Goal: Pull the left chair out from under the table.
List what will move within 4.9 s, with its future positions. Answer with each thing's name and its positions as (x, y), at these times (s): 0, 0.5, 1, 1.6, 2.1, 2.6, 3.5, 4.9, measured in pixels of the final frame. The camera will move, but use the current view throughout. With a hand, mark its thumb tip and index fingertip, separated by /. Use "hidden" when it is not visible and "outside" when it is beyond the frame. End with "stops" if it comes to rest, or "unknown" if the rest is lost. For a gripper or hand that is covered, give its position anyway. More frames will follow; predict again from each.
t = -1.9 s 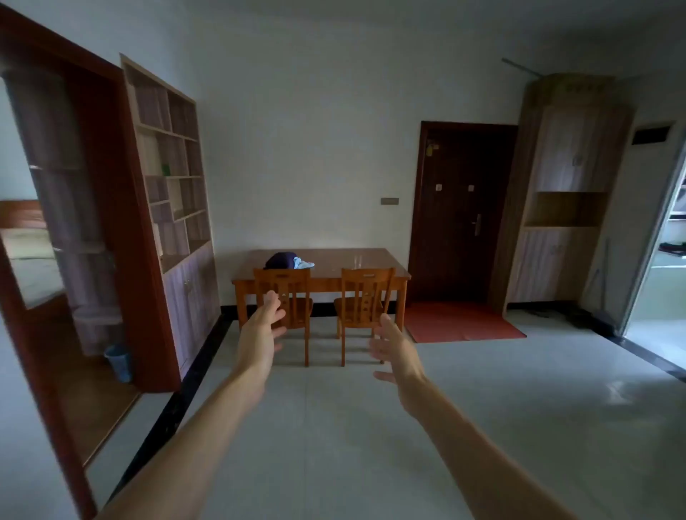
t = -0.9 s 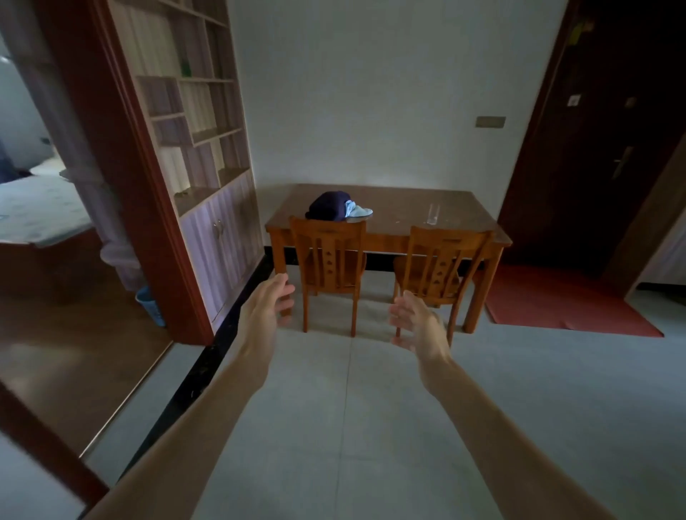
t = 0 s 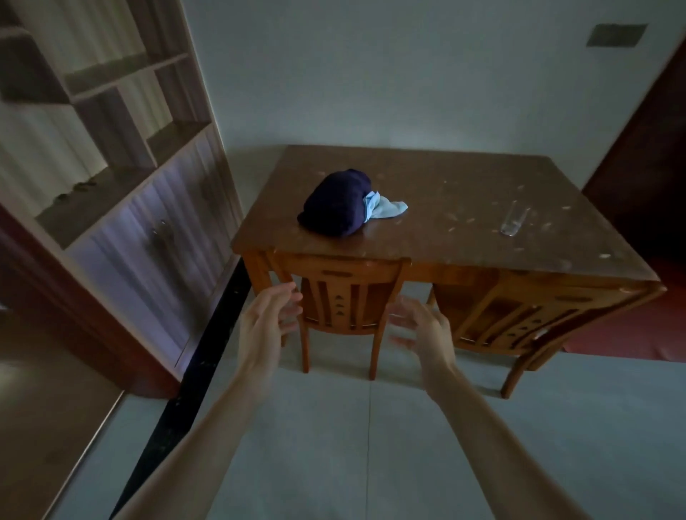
wooden dining chair: (340, 306) (340, 306) (339, 309) (341, 313) (343, 316) (339, 354) (337, 444) (332, 479)
left hand: (288, 291)/(300, 284) (306, 212)/(312, 214) (318, 273)/(316, 263) (314, 272)/(313, 268) (312, 261)/(310, 255) (304, 312)/(304, 299) (279, 489)/(282, 467) outside
right hand: (401, 299)/(390, 302) (362, 229)/(358, 228) (347, 278)/(349, 275) (357, 275)/(345, 267) (362, 260)/(356, 257) (366, 308)/(357, 306) (363, 507)/(356, 488) outside

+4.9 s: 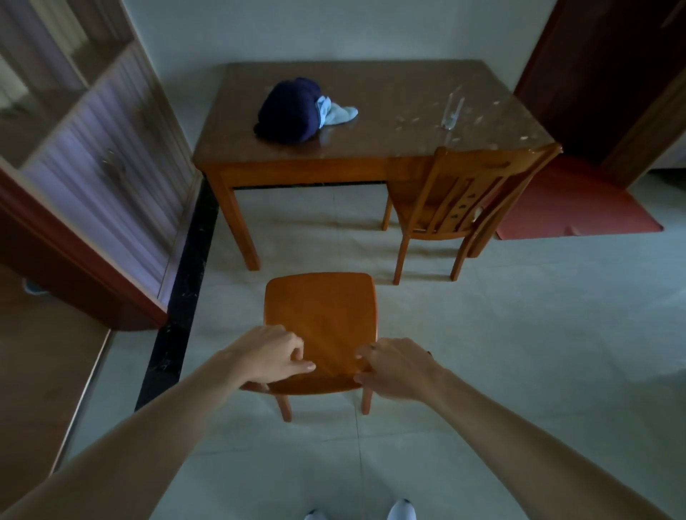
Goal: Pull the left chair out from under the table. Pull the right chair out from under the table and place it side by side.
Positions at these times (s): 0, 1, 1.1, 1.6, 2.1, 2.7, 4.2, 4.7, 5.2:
wooden dining chair: (320, 338) (303, 332) stops
wooden dining chair: (450, 204) (450, 204) (450, 204) (450, 204) (448, 210) (445, 211) (472, 273) (472, 293) (471, 313)
left hand: (315, 365)/(302, 359) (528, 162)/(520, 161) (520, 147)/(511, 146) (496, 145)/(480, 135) (474, 164)/(470, 162) (466, 162)/(467, 161) (507, 229)/(503, 225) (520, 278)/(513, 271) (518, 330)/(514, 326)
right hand: (351, 371)/(355, 355) (547, 178)/(544, 177) (541, 162)/(538, 165) (517, 149)/(511, 137) (517, 168)/(513, 166) (515, 164)/(510, 166) (580, 225)/(594, 221) (596, 269)/(604, 269) (605, 321)/(605, 320)

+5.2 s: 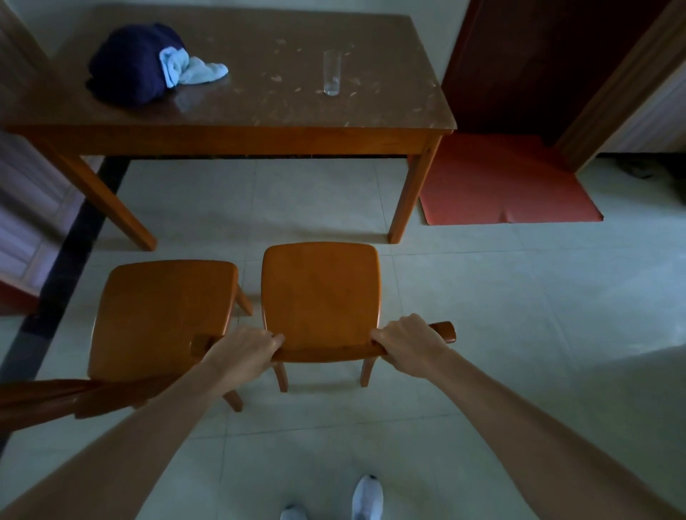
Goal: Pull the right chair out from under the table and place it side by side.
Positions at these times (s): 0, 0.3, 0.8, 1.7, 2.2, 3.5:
wooden dining chair: (322, 313) (312, 315) (302, 308) (280, 328) (258, 343) (235, 381)
left hand: (274, 353)/(277, 347) (285, 368)/(285, 345) (277, 368)/(287, 347) (232, 384)/(244, 371) (207, 406)/(223, 392) (197, 425)/(200, 414)
right hand: (379, 346)/(381, 343) (373, 364)/(370, 346) (365, 371)/(349, 344) (349, 372)/(327, 359) (330, 401)/(304, 383) (274, 435)/(287, 428)

